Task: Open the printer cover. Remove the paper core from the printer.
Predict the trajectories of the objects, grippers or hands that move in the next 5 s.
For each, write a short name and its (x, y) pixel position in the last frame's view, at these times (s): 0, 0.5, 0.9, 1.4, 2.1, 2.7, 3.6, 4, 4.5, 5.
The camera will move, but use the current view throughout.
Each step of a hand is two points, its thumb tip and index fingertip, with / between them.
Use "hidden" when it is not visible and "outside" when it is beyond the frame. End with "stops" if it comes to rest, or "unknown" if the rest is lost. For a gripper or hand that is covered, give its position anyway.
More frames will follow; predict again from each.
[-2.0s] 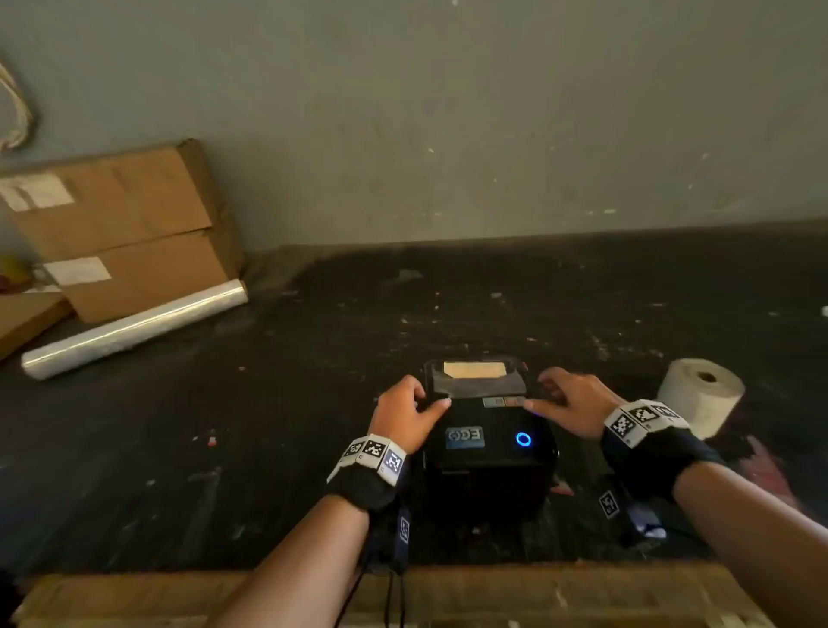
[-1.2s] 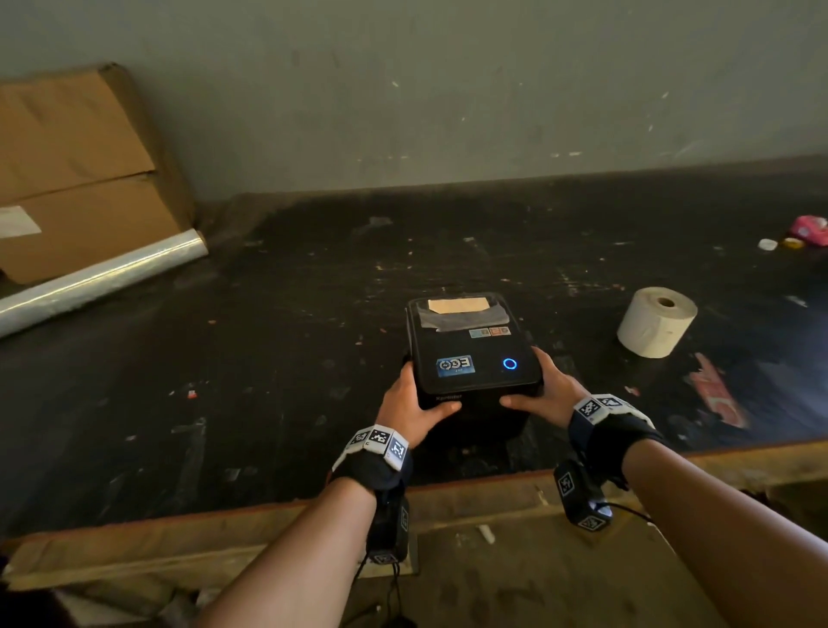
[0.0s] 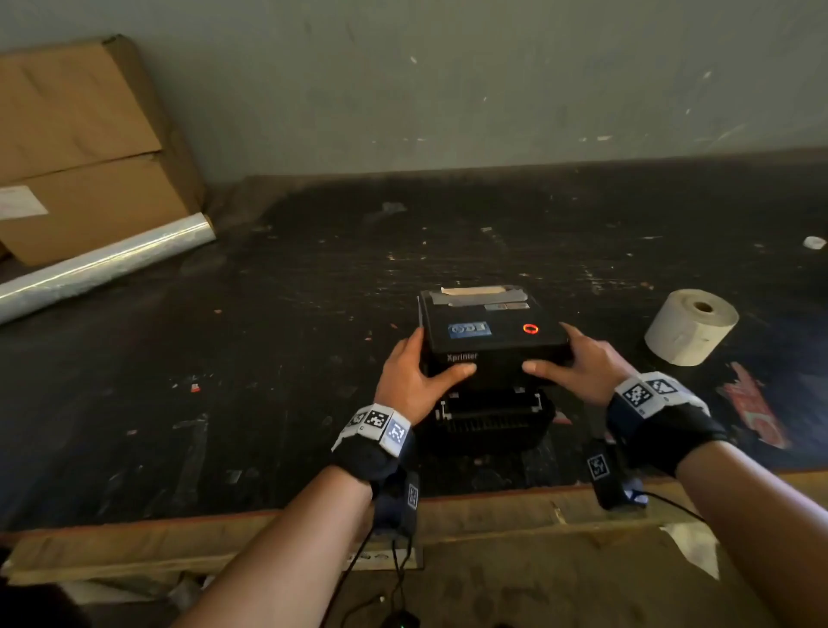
black label printer cover: (489, 326) (480, 245) (473, 227) (475, 235) (473, 249) stops
brown cardboard paper core: hidden (477, 338) (477, 338) (477, 338) (477, 338) (494, 318) (667, 350) (641, 347) (636, 330) (621, 377)
black roll holder spindle: hidden (511, 335) (511, 335) (511, 335) (511, 339) (527, 316) (701, 358) (663, 348) (653, 332) (686, 369)
black holder end disc: hidden hidden (444, 333) (444, 333) (444, 336) (458, 312) (610, 336) (586, 355) hidden hidden
left hand: (470, 365)/(438, 323) (454, 232)/(426, 230) (437, 220)/(432, 201) (438, 234)/(419, 215) (451, 343)/(439, 327) (465, 308)/(461, 322) (611, 322)/(598, 346) (586, 367)/(561, 373) (625, 307)/(620, 314) (615, 383)/(602, 367)
right hand: (524, 362)/(547, 324) (518, 235)/(525, 214) (512, 203)/(506, 194) (525, 223)/(519, 223) (517, 341)/(507, 335) (537, 311)/(522, 309) (726, 343)/(711, 346) (696, 331)/(680, 337) (686, 314)/(672, 319) (748, 348)/(734, 353)

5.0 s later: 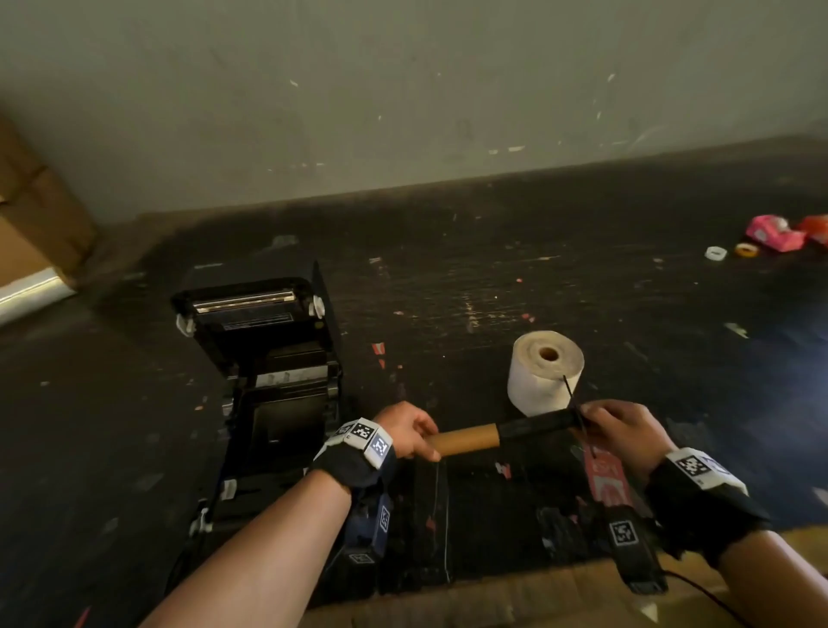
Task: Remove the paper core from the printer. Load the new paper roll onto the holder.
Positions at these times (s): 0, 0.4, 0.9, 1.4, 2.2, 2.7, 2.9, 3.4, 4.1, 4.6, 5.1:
white paper roll: (545, 373) (545, 373) (545, 373) (540, 374) (507, 328) (454, 312) (445, 323) (449, 336) (433, 378) (442, 376) (464, 343)
black roll holder spindle: (549, 421) (559, 456) (547, 458) stops
small white sticker tab: hidden hidden hidden hidden (518, 314) (456, 299) (445, 310) (450, 316) (527, 383) (532, 399) (533, 395)
left hand: (438, 457)/(438, 431) (446, 470)/(440, 444) (479, 421)/(464, 384) (524, 388)/(528, 355) (506, 319)/(459, 274) (433, 289)/(421, 281) (424, 299)/(412, 289) (430, 312)/(420, 305) (428, 352)/(411, 347) (436, 351)/(422, 344) (458, 318)/(443, 312)
right hand: (582, 407)/(569, 413) (594, 436)/(593, 447) (583, 361)/(590, 348) (522, 381)/(532, 334) (537, 300)/(520, 304) (482, 265)/(494, 249) (454, 292)/(451, 280) (459, 307)/(458, 309) (528, 373)/(530, 372) (534, 397)/(533, 382) (573, 382)/(585, 376)

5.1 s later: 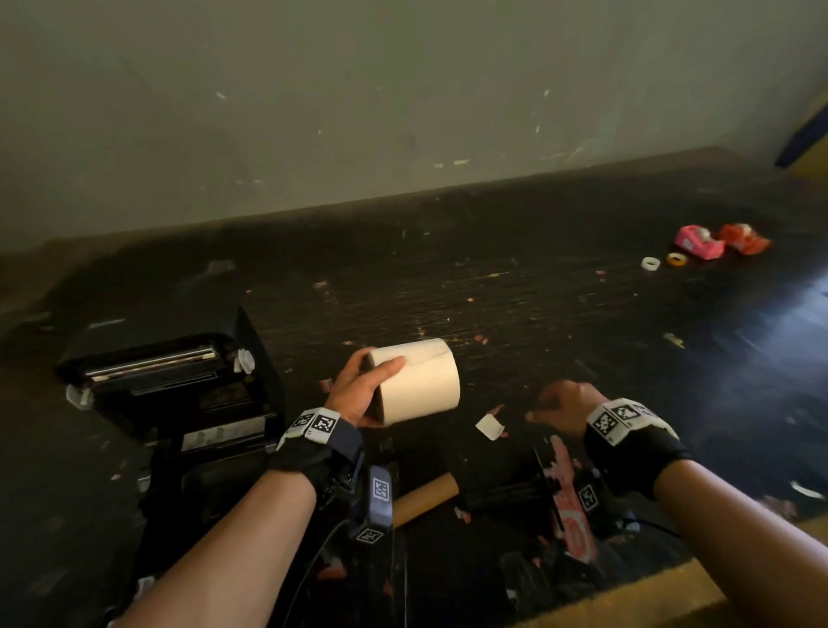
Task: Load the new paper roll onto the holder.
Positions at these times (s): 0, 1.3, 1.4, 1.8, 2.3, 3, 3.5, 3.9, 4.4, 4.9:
white paper roll: (414, 381) (407, 342) (403, 345) (383, 347) (401, 353) (403, 390) (428, 416) (467, 428) (486, 426) (477, 397)
black roll holder spindle: (515, 491) (521, 320) (517, 322) (499, 332) (478, 335) (450, 382) (473, 402) (506, 403) (524, 397) (518, 374)
left hand: (404, 359)/(390, 351) (387, 326)/(382, 313) (382, 329)/(379, 314) (361, 332)/(362, 315) (377, 337)/(379, 319) (380, 373)/(379, 354) (346, 416)/(340, 411) (362, 502)/(345, 476) (362, 492)/(341, 484) (395, 403)/(391, 387)
right hand: (527, 415)/(539, 405) (551, 309)/(552, 310) (547, 309)/(546, 309) (531, 320)/(527, 317) (487, 333)/(484, 322) (413, 370)/(444, 333) (437, 398)/(454, 363) (479, 410)/(485, 365) (505, 410)/(499, 359) (495, 377)/(495, 345)

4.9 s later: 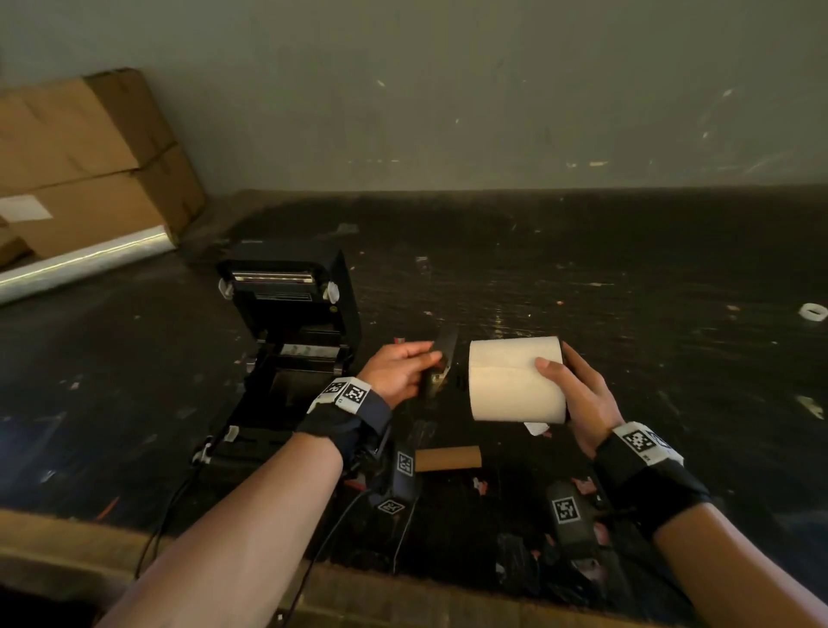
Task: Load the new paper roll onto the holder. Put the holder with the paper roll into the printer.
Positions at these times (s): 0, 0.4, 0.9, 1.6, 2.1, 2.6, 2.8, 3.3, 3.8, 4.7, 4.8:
white paper roll: (516, 379) (525, 368) (534, 365) (513, 362) (400, 359) (262, 344) (257, 346) (269, 355) (276, 373) (280, 384) (280, 384)
black roll holder spindle: (564, 369) (575, 362) (585, 357) (565, 351) (438, 345) (289, 338) (284, 342) (298, 355) (304, 372) (308, 382) (307, 383)
black holder end disc: (441, 363) (468, 358) (480, 360) (458, 359) (335, 361) (176, 348) (174, 347) (190, 349) (204, 360) (210, 373) (212, 375)
left hand: (438, 359)/(441, 347) (467, 344)/(469, 331) (472, 348)/(482, 338) (459, 341)/(474, 347) (364, 350)/(373, 337) (225, 336)/(238, 327) (221, 335)/(240, 323) (233, 343)/(253, 327) (241, 366)/(257, 342) (248, 380)/(258, 352) (251, 381)/(259, 354)
right hand: (535, 362)/(552, 339) (547, 350)/(562, 334) (556, 348)/(574, 331) (528, 348)/(564, 312) (404, 348)/(445, 305) (301, 330)/(304, 321) (297, 333)/(293, 332) (309, 362)/(310, 352) (314, 378)/(321, 369) (317, 385)/(321, 379) (316, 385)/(320, 379)

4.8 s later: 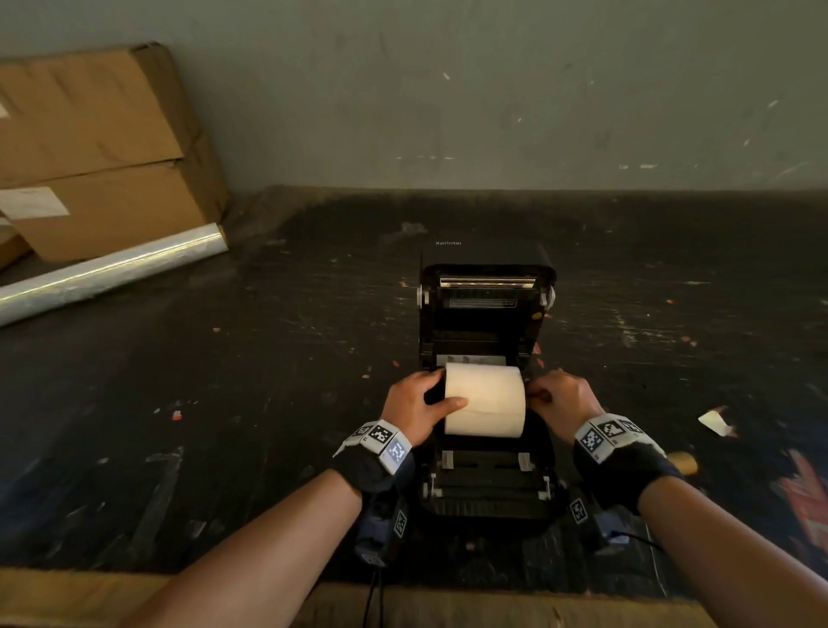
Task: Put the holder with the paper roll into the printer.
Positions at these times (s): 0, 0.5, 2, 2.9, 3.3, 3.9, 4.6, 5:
left hand: (463, 399)/(446, 367) (465, 400)/(441, 366) (459, 436)/(449, 437) (456, 437)/(447, 436) (455, 439)/(446, 437) (459, 437)/(445, 419) (482, 528)/(480, 518) (472, 557)/(471, 540)
right hand: (529, 399)/(522, 392) (510, 398)/(525, 408) (513, 444)/(517, 451) (515, 443)/(515, 448) (512, 443)/(513, 449) (517, 470)/(517, 459) (531, 523)/(520, 517) (538, 554)/(530, 558)

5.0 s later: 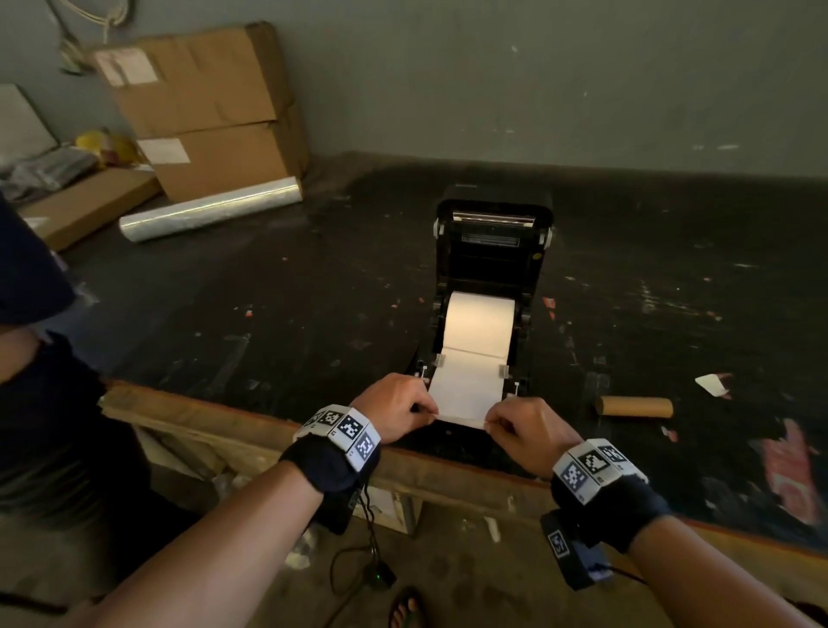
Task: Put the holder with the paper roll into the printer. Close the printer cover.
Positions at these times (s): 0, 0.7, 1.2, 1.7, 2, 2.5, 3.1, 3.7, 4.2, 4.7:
black label printer cover: (493, 233) (493, 233) (495, 224) (495, 223) (495, 229) (481, 296) (476, 321) stops
left hand: (436, 414)/(440, 408) (441, 314)/(438, 316) (459, 180)/(447, 178) (462, 180)/(464, 197) (457, 188)/(458, 197) (443, 304)/(439, 282) (449, 362)/(417, 307) (448, 371)/(415, 316) stops
right hand: (489, 424)/(484, 430) (482, 316)/(486, 329) (544, 197)/(554, 193) (535, 191)/(537, 188) (535, 206)/(543, 191) (509, 326)/(533, 289) (486, 363)/(541, 321) (485, 374)/(542, 332) stops

